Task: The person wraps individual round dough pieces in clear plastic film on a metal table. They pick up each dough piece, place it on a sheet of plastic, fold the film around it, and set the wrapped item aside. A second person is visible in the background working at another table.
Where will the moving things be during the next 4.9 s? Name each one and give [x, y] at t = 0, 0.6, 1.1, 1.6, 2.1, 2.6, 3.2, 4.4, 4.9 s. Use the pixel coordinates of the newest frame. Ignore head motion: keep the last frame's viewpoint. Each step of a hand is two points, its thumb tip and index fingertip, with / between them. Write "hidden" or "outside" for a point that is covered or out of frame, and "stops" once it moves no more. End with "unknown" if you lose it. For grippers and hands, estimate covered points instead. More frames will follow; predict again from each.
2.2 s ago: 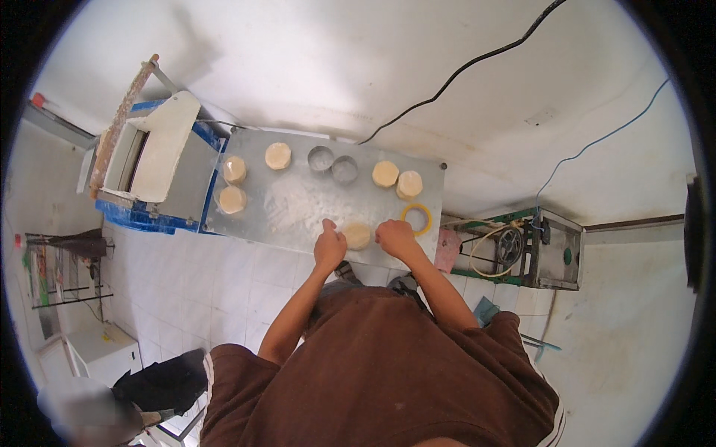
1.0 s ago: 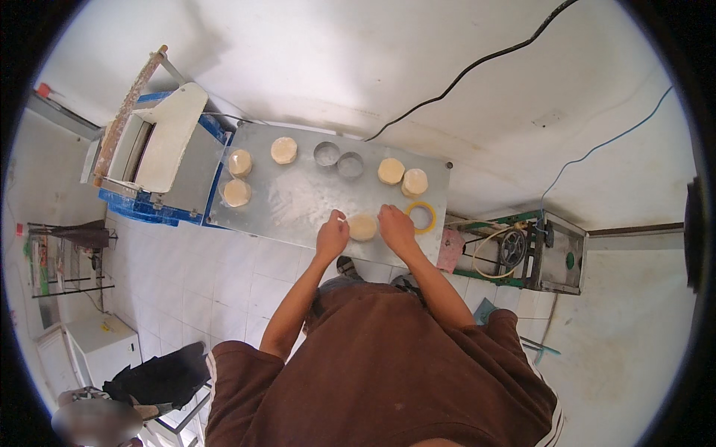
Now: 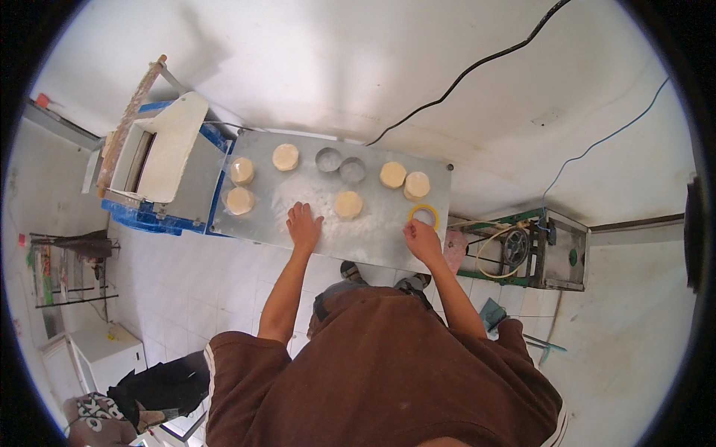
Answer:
clear plastic bag: [298, 208] [349, 235] [369, 232] [331, 236] [320, 251] [318, 251] [319, 248] [319, 257] [327, 251]
left hand: [317, 216]/[308, 207] [325, 230]/[325, 229] [373, 242]/[358, 230] [324, 243]/[319, 244] [318, 251]/[301, 249] [313, 258]/[301, 248] [309, 261]/[299, 245] [313, 263]/[287, 243] [325, 265]/[307, 238]
right hand: [406, 230]/[408, 228] [397, 236]/[393, 236] [374, 223]/[372, 224] [332, 243]/[340, 236] [322, 250]/[328, 243] [324, 255]/[327, 249] [322, 242]/[322, 235] [321, 270]/[304, 240] [328, 268]/[314, 234]

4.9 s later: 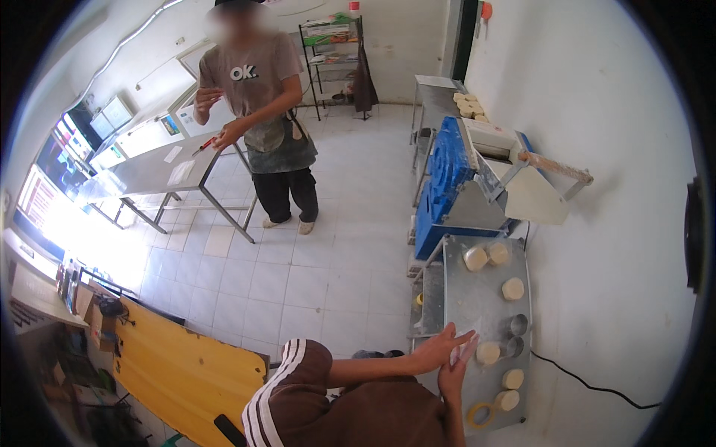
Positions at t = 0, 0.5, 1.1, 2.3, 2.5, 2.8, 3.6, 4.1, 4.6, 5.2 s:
round dough stack: [508, 400] [508, 400] [500, 402] [455, 383] [453, 378] [455, 376] [454, 373] [453, 373] [440, 376] [441, 380]
clear plastic bag: [463, 350] [436, 343] [377, 320] [413, 366] [423, 377] [431, 380] [433, 380] [427, 379] stops
left hand: [449, 350]/[474, 331] [417, 335]/[439, 319] [372, 305]/[387, 292] [422, 362]/[421, 363] [434, 373]/[432, 375] [437, 375]/[433, 379] [439, 378]/[435, 381] [436, 376]/[432, 379] [433, 368]/[432, 372] [434, 374]/[432, 377]
right hand: [447, 353]/[473, 335] [450, 374]/[448, 363] [505, 398]/[516, 400] [460, 381]/[465, 386] [447, 379]/[462, 380] [436, 387]/[464, 367] [439, 380]/[465, 366] [442, 380]/[463, 366] [429, 385]/[449, 365] [434, 387]/[454, 388]

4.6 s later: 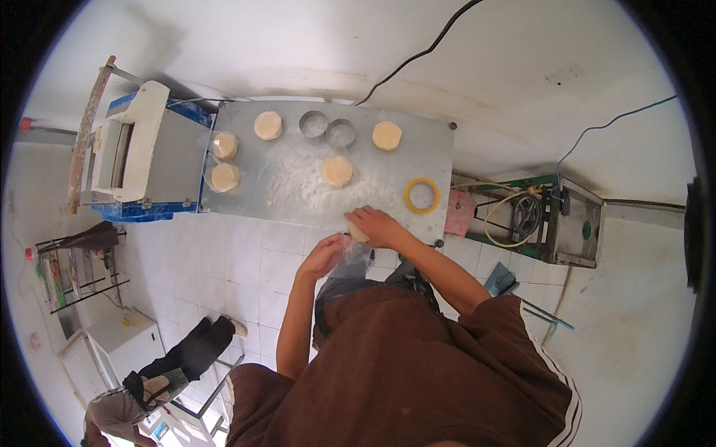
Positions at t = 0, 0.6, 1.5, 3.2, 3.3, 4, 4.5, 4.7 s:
round dough stack: [358, 228] [364, 227] [355, 228] [345, 179] [345, 180] [309, 235] [331, 235] [345, 240]
clear plastic bag: [354, 255] [358, 252] [354, 252] [256, 247] [257, 248] [302, 252] [303, 244] [312, 238]
left hand: [343, 242]/[350, 239] [352, 239]/[357, 239] [346, 241]/[351, 240] [256, 251]/[243, 239] [257, 250]/[243, 237] [290, 230]/[291, 226] [309, 240]/[310, 226] [319, 225]/[321, 219]
right hand: [368, 238]/[347, 215] [369, 237]/[380, 207] [354, 239]/[368, 219] [350, 173]/[340, 167] [349, 176]/[340, 169] [312, 244]/[301, 216] [332, 249]/[331, 217] [344, 255]/[341, 222]

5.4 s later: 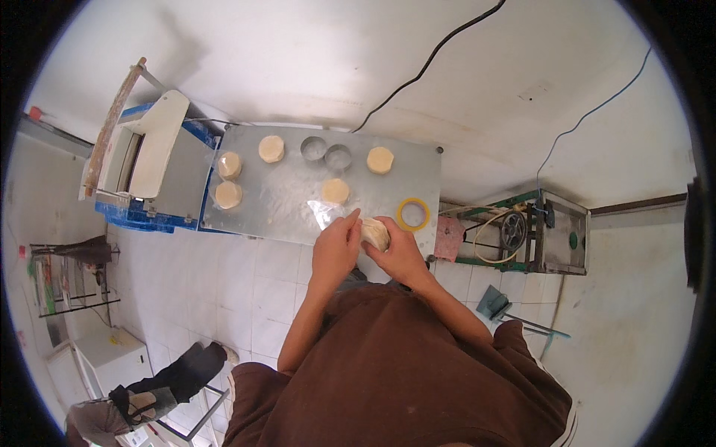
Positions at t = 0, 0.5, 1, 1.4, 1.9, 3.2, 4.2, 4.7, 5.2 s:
round dough stack: [375, 234] [373, 233] [373, 217] [379, 205] [387, 204] [380, 227] [358, 231] stops
clear plastic bag: [332, 217] [339, 210] [360, 211] [372, 202] [386, 199] [380, 227] [363, 230] stops
left hand: [359, 224]/[357, 212] [374, 225]/[364, 221] [401, 246]/[401, 240] [407, 233]/[403, 227] [380, 205]/[375, 188] [355, 210]/[358, 206] [364, 234]/[361, 222] [361, 234]/[350, 228] [363, 230]/[350, 227]
right hand: [366, 245]/[374, 222] [363, 239]/[366, 224] [376, 234]/[382, 208] [383, 221]/[389, 194] [382, 213]/[391, 190] [391, 234]/[378, 204] [366, 226]/[363, 212] [374, 236]/[378, 223] [381, 229]/[384, 229]

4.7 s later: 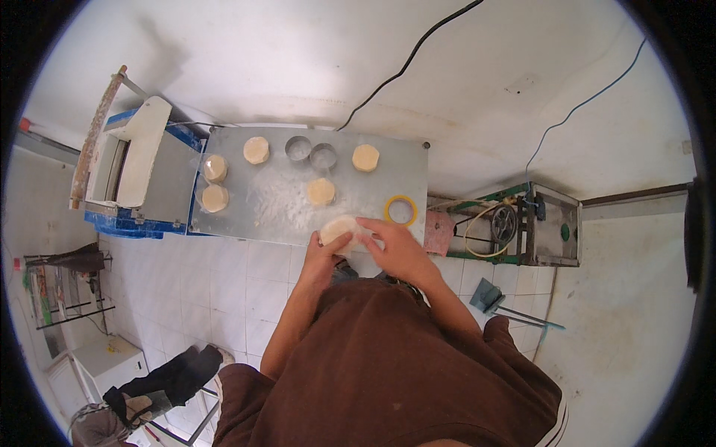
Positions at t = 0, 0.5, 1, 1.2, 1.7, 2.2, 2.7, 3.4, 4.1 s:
round dough stack: [339, 234] [343, 230] [348, 232] [352, 231] stops
clear plastic bag: [345, 235] [346, 230] [349, 231] [352, 231] stops
left hand: [348, 233]/[337, 228] [350, 230]/[337, 226] [355, 232]/[345, 237] [351, 232]/[342, 245] [347, 221]/[333, 209] [343, 229]/[332, 219] stops
right hand: [360, 236]/[365, 223] [368, 228]/[371, 228] [363, 223]/[367, 222] [362, 222]/[367, 218] [371, 227]/[375, 224] [375, 223]/[379, 222] [370, 224]/[374, 221] [360, 237]/[360, 227] [367, 224]/[375, 212]

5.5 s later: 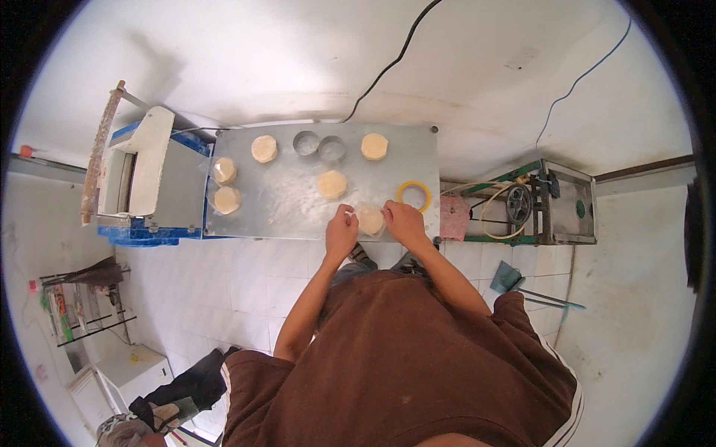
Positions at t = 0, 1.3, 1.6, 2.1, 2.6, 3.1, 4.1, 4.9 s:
round dough stack: [369, 219] [373, 217] [366, 217] [346, 215] stops
clear plastic bag: [369, 218] [373, 217] [366, 217] [346, 215] stops
clear plastic bag: hidden [286, 201] [284, 210] [271, 219] [308, 231] [337, 203] [352, 210] [361, 209]
left hand: [355, 216]/[351, 212] [297, 213]/[293, 205] [298, 218]/[290, 212] [273, 216]/[271, 213] [308, 224]/[307, 217] [337, 204]/[321, 198] [339, 209]/[332, 199] [369, 219]/[355, 204]
right hand: [384, 211]/[388, 211] [387, 206]/[386, 208] [378, 211]/[376, 210] [359, 216]/[359, 216] [345, 195]/[335, 168] [357, 200]/[358, 188] [360, 205]/[358, 195] [370, 194]/[370, 187]

